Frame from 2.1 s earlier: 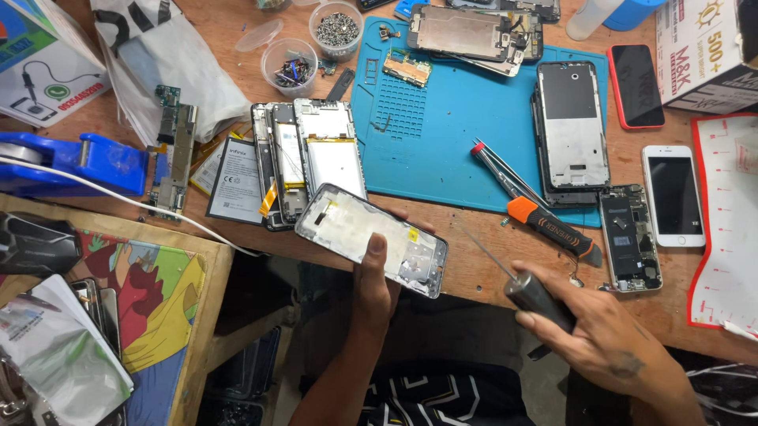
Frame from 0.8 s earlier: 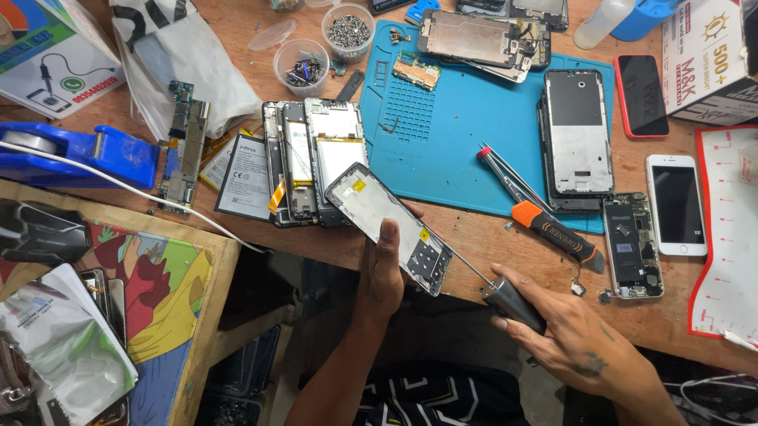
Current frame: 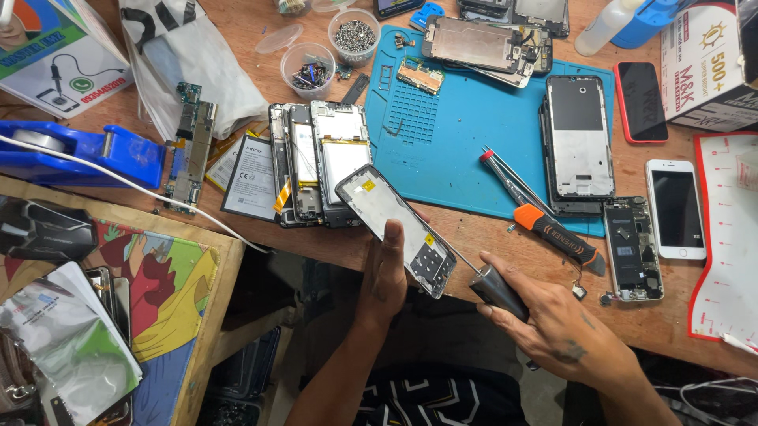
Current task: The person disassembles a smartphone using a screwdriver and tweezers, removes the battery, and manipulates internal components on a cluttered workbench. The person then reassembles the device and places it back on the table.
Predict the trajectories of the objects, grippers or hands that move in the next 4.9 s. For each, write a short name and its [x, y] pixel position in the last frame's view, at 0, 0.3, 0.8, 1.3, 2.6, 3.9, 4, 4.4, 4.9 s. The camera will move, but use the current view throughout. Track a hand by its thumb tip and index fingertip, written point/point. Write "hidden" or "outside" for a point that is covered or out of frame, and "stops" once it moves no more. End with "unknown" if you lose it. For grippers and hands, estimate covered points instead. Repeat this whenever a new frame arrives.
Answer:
silver phone midframe with yellow stickers: [396, 230] [392, 231] [387, 229] [391, 228] [386, 231] [426, 202] [424, 198] stops
dark cylindrical electric screwdriver: [500, 296] [511, 305] [526, 324] [523, 320] [536, 323] [524, 300] [522, 298] [523, 303] [525, 304]
left hand: [384, 224]/[422, 223] [378, 217]/[417, 218] [378, 215]/[415, 217] [387, 216]/[419, 220] [399, 222]/[413, 207] [426, 209]/[430, 204] [430, 201]/[429, 198] [433, 229]/[405, 197] [546, 343]/[527, 304]
right hand: [474, 311]/[479, 250] [491, 325]/[488, 261] [507, 345]/[507, 282] [501, 342]/[502, 276] [513, 344]/[515, 285] [511, 294]/[504, 257] [509, 295]/[502, 257] [531, 291]/[502, 260] [577, 263]/[539, 227]

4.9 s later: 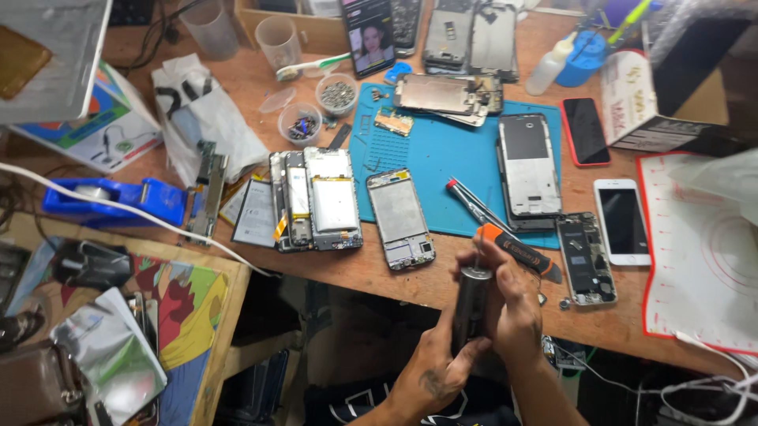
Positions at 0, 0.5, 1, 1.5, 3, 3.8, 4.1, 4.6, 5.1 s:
silver phone midframe with yellow stickers: [399, 219] [399, 219] [399, 219] [399, 219] [435, 210] [512, 159] stops
dark cylindrical electric screwdriver: [470, 310] [441, 328] [417, 326] [351, 296] [338, 253] [362, 239] [396, 245] [405, 249] [383, 210]
left hand: [487, 342]/[475, 311] [454, 355]/[441, 339] [428, 352]/[415, 345] [366, 315]/[368, 319] [371, 264]/[365, 252] [385, 253]/[375, 255] [404, 267]/[389, 248] [408, 278]/[395, 253] [366, 257]/[367, 250]
right hand: [506, 271]/[479, 243] [480, 227]/[463, 224] [456, 215]/[436, 213] [449, 241]/[440, 243] [435, 252]/[468, 191] [479, 218]/[518, 186] [406, 255]/[411, 220] [400, 258]/[410, 223] [372, 228]/[387, 191]

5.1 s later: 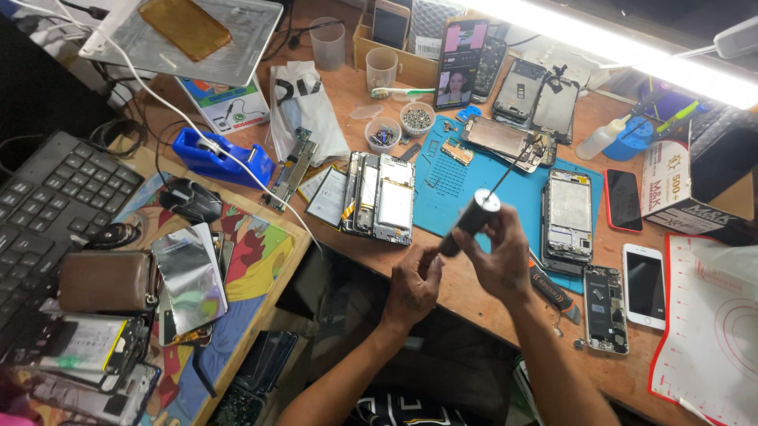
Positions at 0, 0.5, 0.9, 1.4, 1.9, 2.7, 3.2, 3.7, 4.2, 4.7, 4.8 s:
dark cylindrical electric screwdriver: [469, 222] [362, 50] [350, 64] [355, 72] stops
phone chassis with orange flex cable: [394, 199] [394, 199] [394, 199] [394, 199] [394, 199] [418, 222] [472, 204] [468, 202] stops
silver battery with yellow edge: [394, 205] [394, 205] [394, 205] [394, 205] [394, 205] [420, 228] [475, 212] [471, 212] stops
left hand: [440, 259]/[440, 255] [437, 257]/[442, 249] [438, 257]/[443, 249] [427, 254]/[433, 244] [429, 263]/[436, 258] [414, 249]/[416, 263] [477, 240]/[476, 218] [481, 245]/[473, 211] [485, 245]/[474, 209] [491, 246]/[481, 222] [492, 248]/[481, 223]
right hand: [456, 234]/[477, 207] [352, 57]/[373, 23] [341, 74]/[360, 46] [373, 98]/[387, 70] [401, 243]/[410, 183] [429, 278]/[426, 200] [474, 231]/[483, 200] [478, 234]/[479, 205] [473, 237]/[473, 208] [468, 241]/[480, 176] [468, 239]/[480, 172]

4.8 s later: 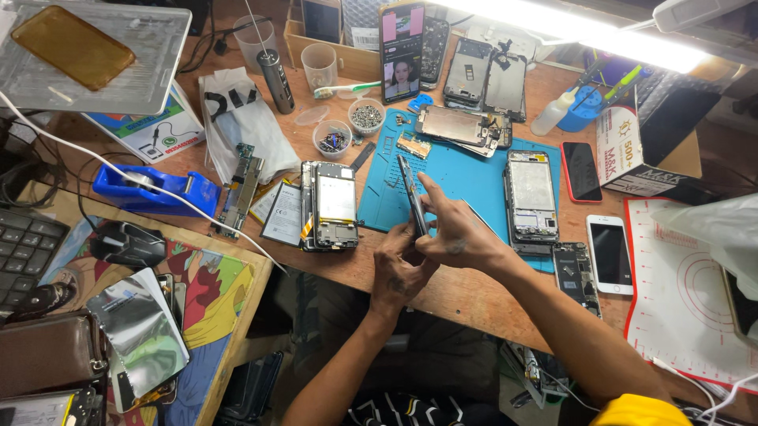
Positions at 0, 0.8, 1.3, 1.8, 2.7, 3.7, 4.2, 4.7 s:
phone chassis with orange flex cable: [413, 199] [418, 205] [421, 212] [419, 211] [422, 214] [430, 205] [415, 208] [398, 208]
silver battery with yellow edge: [419, 212] [420, 212] [421, 216] [419, 216] [424, 218] [432, 217] [418, 217] [401, 218]
orange and black utility knife: [527, 280] [527, 280] [527, 280] [527, 280] [527, 280] [527, 280] [524, 273] [521, 266]
left hand: [447, 249]/[432, 224] [414, 243]/[423, 226] [407, 241]/[421, 229] [410, 243]/[421, 236] [421, 248]/[419, 213] [437, 258]/[425, 206] [412, 250]/[418, 206] [376, 223]/[409, 214]
right hand: [422, 244]/[421, 172] [438, 245]/[443, 187] [428, 250]/[433, 198] [423, 239]/[417, 203] [426, 241]/[421, 201] [433, 246]/[435, 191] [472, 224]/[472, 193] [524, 280]/[536, 260]

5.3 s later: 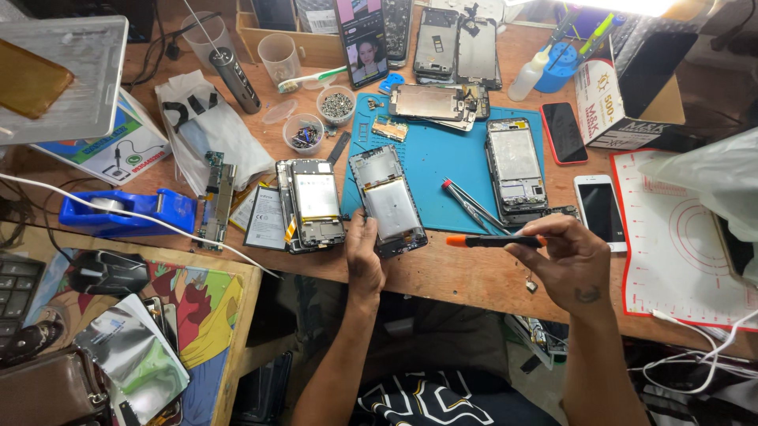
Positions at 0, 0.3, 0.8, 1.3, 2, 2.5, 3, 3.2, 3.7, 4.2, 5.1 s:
phone chassis with orange flex cable: [387, 201] [379, 206] [380, 209] [383, 206] [387, 209] [388, 212] [390, 212] [390, 212] stops
silver battery with yellow edge: [391, 209] [384, 215] [385, 216] [389, 215] [391, 221] [392, 224] [389, 223] [391, 222] stops
orange and black utility knife: [495, 240] [484, 248] [494, 264] [468, 267] stops
metal tweezers: [480, 207] [480, 207] [480, 207] [493, 210] [494, 229] [485, 231] [480, 222] [479, 226] [483, 228] [482, 231] [481, 222]
left hand: [369, 219]/[380, 203] [373, 221]/[368, 200] [375, 219]/[373, 203] [380, 220]/[378, 207] [366, 217]/[381, 217] [370, 217]/[383, 222] [402, 229]/[388, 213] [417, 234]/[390, 214] [429, 246]/[394, 214] [429, 244]/[393, 215] [435, 246]/[392, 211]
right hand: [510, 245]/[524, 229] [489, 245]/[503, 234] [525, 243]/[531, 236] [528, 236]/[529, 228] [478, 223]/[477, 220] [488, 227]/[482, 224] [489, 214]/[478, 215] [488, 218]/[480, 219] [493, 217]/[486, 223] [490, 220]/[482, 227] [499, 210]/[496, 213]

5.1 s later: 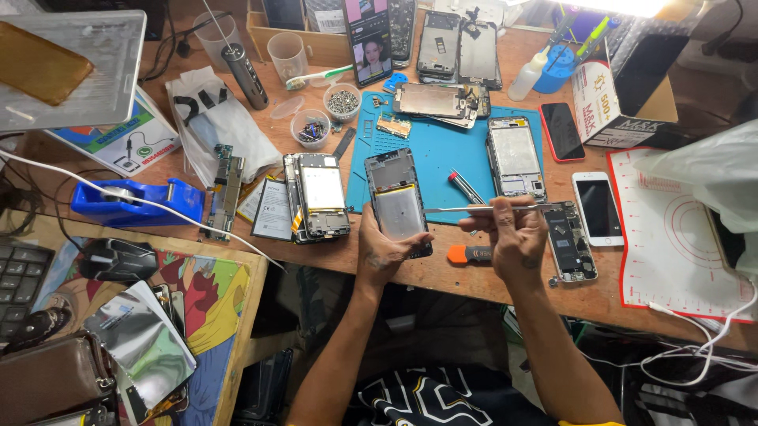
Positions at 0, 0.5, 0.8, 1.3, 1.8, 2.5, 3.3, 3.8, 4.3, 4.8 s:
silver battery with yellow edge: [399, 213] [394, 212] [396, 215] [398, 214] [400, 214] [400, 216] [386, 212] [381, 210] [399, 215] [401, 212]
metal tweezers: [482, 208] [477, 199] [477, 201] [475, 199] [468, 208] [458, 201] [454, 203] hidden hidden hidden
left hand: [437, 236]/[395, 203] [433, 235]/[392, 205] [428, 240]/[396, 202] [431, 243]/[396, 202] [439, 235]/[397, 210] [423, 236]/[397, 197] [389, 230]/[392, 197] [392, 224]/[388, 198] [373, 210]/[392, 198] [365, 214]/[399, 207]
right hand: [499, 201]/[495, 204] [481, 191]/[481, 198] [488, 189]/[484, 195] [488, 192]/[483, 198] [460, 203]/[455, 210] [444, 200]/[445, 205] [460, 191]/[453, 199] [409, 252]/[413, 227] [406, 230]/[412, 234] [419, 229]/[418, 220]

